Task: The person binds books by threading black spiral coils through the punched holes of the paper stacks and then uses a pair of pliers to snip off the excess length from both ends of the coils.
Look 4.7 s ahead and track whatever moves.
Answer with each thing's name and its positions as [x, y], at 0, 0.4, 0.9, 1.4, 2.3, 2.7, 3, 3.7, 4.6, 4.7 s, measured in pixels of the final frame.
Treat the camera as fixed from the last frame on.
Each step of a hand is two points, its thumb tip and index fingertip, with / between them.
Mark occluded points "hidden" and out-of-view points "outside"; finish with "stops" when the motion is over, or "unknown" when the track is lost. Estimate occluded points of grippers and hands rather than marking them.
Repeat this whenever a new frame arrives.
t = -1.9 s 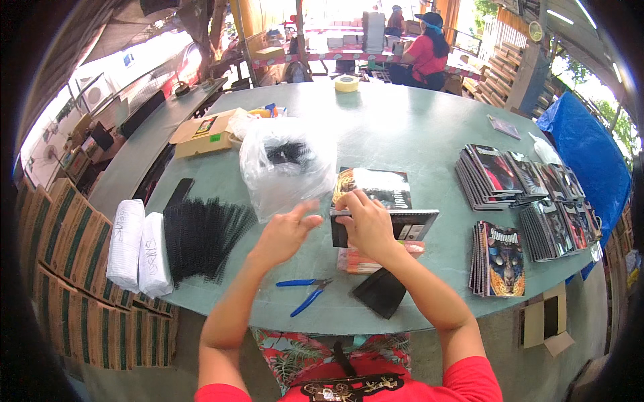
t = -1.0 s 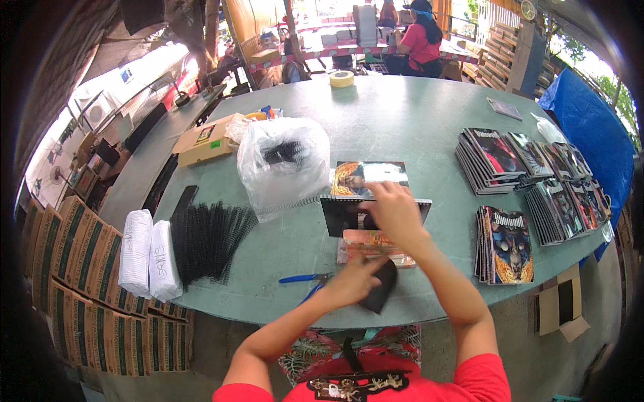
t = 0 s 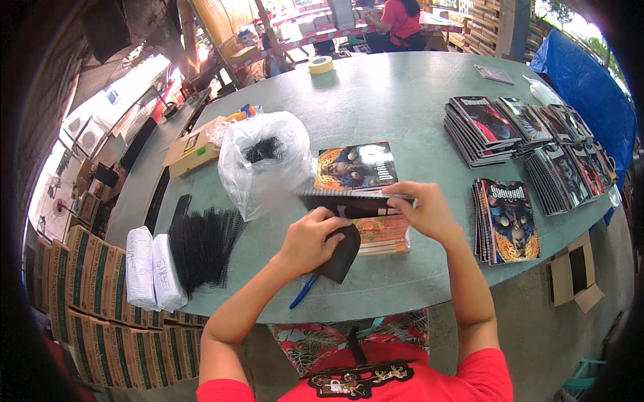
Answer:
blue-handled pliers: [304, 289] [304, 289] [304, 289] [304, 289] [304, 289] [301, 283] [282, 235] [267, 227] [290, 262] [293, 262]
black rubber pad: [340, 253] [334, 201] [361, 205] [389, 262] [374, 283] stops
notebook with bearded warrior cover: [357, 206] [370, 205] [380, 205] [347, 209] [332, 216] [336, 211] [358, 202] [357, 209] [396, 165] [430, 149]
black spiral coil: [327, 193] [363, 193] [379, 196] [346, 201] [331, 208] [327, 197] [348, 186] [353, 200] [415, 137] [458, 117]
left hand: [327, 219]/[330, 207] [344, 221]/[350, 209] [359, 209]/[359, 192] [378, 240]/[385, 222] [399, 209]/[397, 188] [295, 297]/[296, 272] [295, 243]/[300, 232] [293, 232]/[290, 225] [293, 269]/[286, 252] [296, 270]/[289, 253]
right hand: [387, 204]/[384, 198] [388, 201]/[384, 197] [393, 194]/[382, 195] [393, 199]/[381, 202] [396, 210]/[394, 200] [361, 195]/[355, 171] [307, 197]/[294, 187] [306, 203]/[297, 198] [433, 174]/[440, 164] [462, 157]/[471, 150]

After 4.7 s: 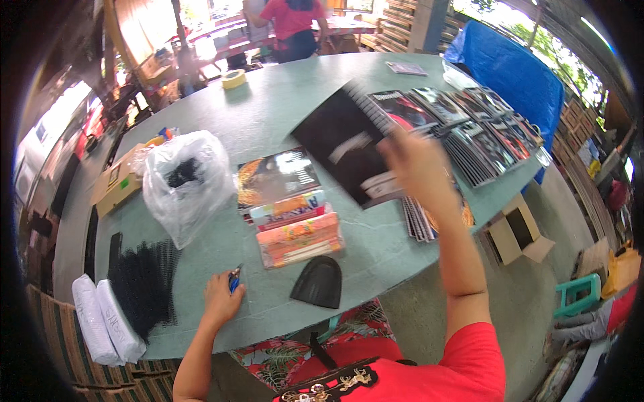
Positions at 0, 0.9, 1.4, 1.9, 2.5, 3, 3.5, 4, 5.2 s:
blue-handled pliers: [234, 280] [217, 291] stops
black rubber pad: [318, 282] [318, 282] [318, 282] [318, 282] [318, 282] [318, 282] [318, 282] [318, 282] [211, 242]
notebook with bearded warrior cover: [350, 146] [441, 198] stops
notebook with horned beast cover: hidden hidden hidden hidden hidden hidden [306, 207] [306, 210] [274, 223]
batch of unbound punched notebooks: [277, 179] [286, 177] [294, 173] [292, 168] [287, 212] [296, 219] [290, 192] stops
black spiral coil: [375, 111] [421, 203] stops
black spiral coil: hidden hidden hidden hidden hidden hidden [187, 262] [233, 226] [243, 224]
left hand: [239, 289]/[227, 274] [254, 233]/[253, 208] [260, 229]/[266, 208] [246, 177]/[234, 146] [237, 243]/[220, 224] [158, 291]/[154, 299] [203, 232]/[199, 223] [235, 235]/[226, 230] [253, 265]/[252, 243]
right hand: [382, 149]/[390, 141] [312, 172]/[319, 177] [332, 162]/[338, 159] [345, 141]/[333, 150] [330, 193]/[346, 152] [279, 248]/[261, 239] [239, 224]/[250, 212] [245, 229]/[240, 218] [292, 216]/[294, 211]

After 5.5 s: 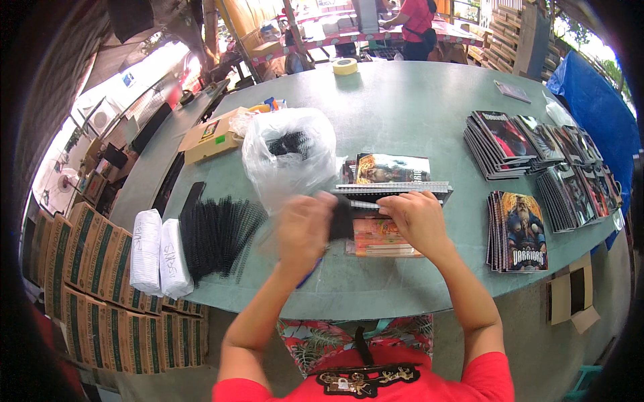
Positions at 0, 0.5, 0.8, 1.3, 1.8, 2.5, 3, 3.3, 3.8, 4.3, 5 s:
blue-handled pliers: [310, 271] [310, 271] [310, 271] [310, 271] [310, 271] [310, 271] [310, 271] [310, 271] [309, 241] [305, 217] [294, 245]
black rubber pad: [336, 218] [358, 229] [369, 254] [368, 254] [386, 251] [413, 276] stops
notebook with horned beast cover: [370, 210] [382, 207] [388, 210] [382, 207] [385, 205] [410, 215] [370, 217] [364, 215] [390, 211] [384, 213] [368, 213]
black spiral coil: [352, 203] [351, 195] [359, 201] [366, 197] [374, 197] [358, 211] [364, 207] [359, 200] [378, 199] [382, 201] [371, 203]
left hand: [340, 238]/[346, 229] [354, 235]/[361, 221] [369, 235]/[378, 225] [370, 237]/[376, 224] [385, 233]/[390, 221] [404, 226]/[403, 207] [429, 221]/[429, 211] [418, 228]/[421, 211] [313, 255]/[314, 241] [314, 226]/[312, 221] [299, 255]/[291, 241]
right hand: [385, 211]/[383, 208] [386, 210]/[383, 208] [418, 208]/[415, 205] [411, 204]/[406, 200] [422, 199]/[407, 201] [412, 211]/[410, 203] [420, 217]/[415, 209] [421, 218]/[418, 208] [328, 202]/[319, 191] [332, 201]/[327, 194] [318, 163]/[320, 122]

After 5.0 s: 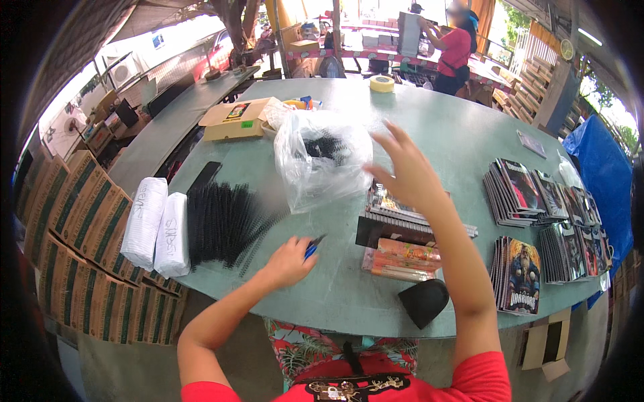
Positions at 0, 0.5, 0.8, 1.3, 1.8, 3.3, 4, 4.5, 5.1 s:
blue-handled pliers: [312, 248] [294, 269] stops
black rubber pad: [424, 301] [424, 301] [424, 301] [424, 301] [424, 301] [424, 301] [424, 301] [424, 301] [363, 230]
notebook with horned beast cover: [402, 234] [470, 216] [538, 251] [515, 272] [524, 275] stops
notebook with black back cover: hidden hidden hidden hidden [432, 245] [431, 238] [430, 237] [433, 234] [412, 231]
black spiral coil: [408, 225] [489, 195] [531, 227] [499, 264] [510, 271] stops
black spiral coil: hidden hidden hidden [223, 206] [302, 205] [359, 226] [354, 223] [361, 212] [392, 216]
left hand: [315, 259]/[308, 243] [242, 250]/[235, 245] [235, 229]/[228, 224] [210, 212]/[204, 215] [312, 210]/[309, 200] [368, 229]/[363, 216] [369, 219]/[360, 217] [358, 214]/[355, 207] [369, 261]/[369, 233]
right hand: [366, 174]/[376, 135] [501, 233]/[507, 223] [562, 270]/[564, 258] [526, 272]/[536, 277] [380, 243]/[378, 218] [378, 230]/[378, 219] [378, 228]/[379, 223] [380, 221]/[385, 210] [430, 228]/[433, 225]

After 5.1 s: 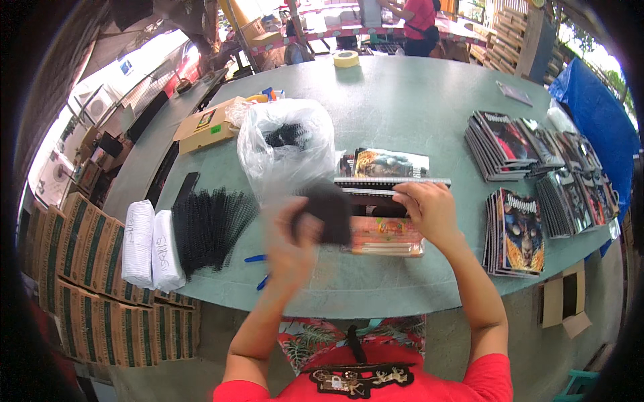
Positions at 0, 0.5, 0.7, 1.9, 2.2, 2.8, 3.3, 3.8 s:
black rubber pad: [324, 213] [301, 197] [330, 209] [276, 220] [312, 208] [352, 229] [366, 245] [378, 226]
notebook with black back cover: [377, 204] [366, 209] [370, 207] [403, 208] [407, 204] [375, 205] [375, 203] [395, 208]
black spiral coil: [352, 193] [340, 200] [358, 199] [322, 204] [339, 198] [336, 194] [353, 190] [377, 202]
left hand: [340, 243]/[334, 214] [303, 199]/[302, 184] [309, 199]/[309, 184] [254, 208]/[237, 189] [296, 204]/[289, 188] [345, 237]/[350, 225] [363, 220]/[372, 206] [362, 215]/[366, 204]
right hand: [396, 198]/[400, 194] [386, 205]/[385, 201] [384, 206]/[383, 200] [339, 208]/[345, 202] [346, 204]/[350, 195] [386, 208]/[381, 202] [390, 202]/[385, 195] [405, 204]/[402, 203]

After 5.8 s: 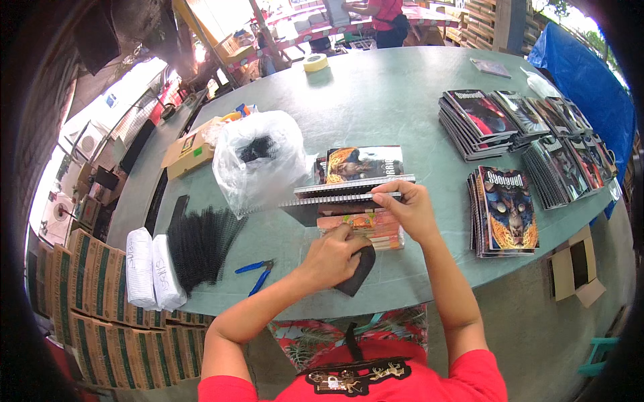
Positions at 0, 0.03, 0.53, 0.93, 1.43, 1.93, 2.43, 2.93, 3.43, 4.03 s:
blue-handled pliers: [260, 272] [260, 272] [260, 272] [260, 272] [260, 272] [260, 272] [260, 272] [260, 272] [274, 263] [278, 220]
black rubber pad: [355, 269] [362, 261] [364, 239] [360, 204] [383, 226] [377, 275] stops
notebook with black back cover: [332, 209] [332, 209] [328, 204] [379, 200] [328, 206] [371, 208] [335, 215] [334, 213] [359, 208] [357, 204]
black spiral coil: [322, 200] [324, 201] [326, 197] [297, 200] [321, 195] [313, 212] [325, 209] [328, 205] [343, 201] [351, 193]
left hand: [352, 239]/[361, 225] [356, 247]/[366, 233] [351, 222]/[358, 208] [356, 213]/[364, 198] [372, 215]/[377, 195] [372, 209]/[368, 193] [398, 212]/[397, 201] [402, 203]/[399, 192] [269, 280]/[270, 261] [290, 226]/[294, 223]
right hand: [375, 198]/[375, 195] [374, 198]/[375, 195] [384, 188]/[377, 190] [399, 186]/[382, 186] [401, 189]/[382, 189] [387, 207]/[383, 196] [399, 209]/[397, 205] [402, 206]/[400, 198] [302, 219]/[301, 205] [301, 205]/[280, 204]

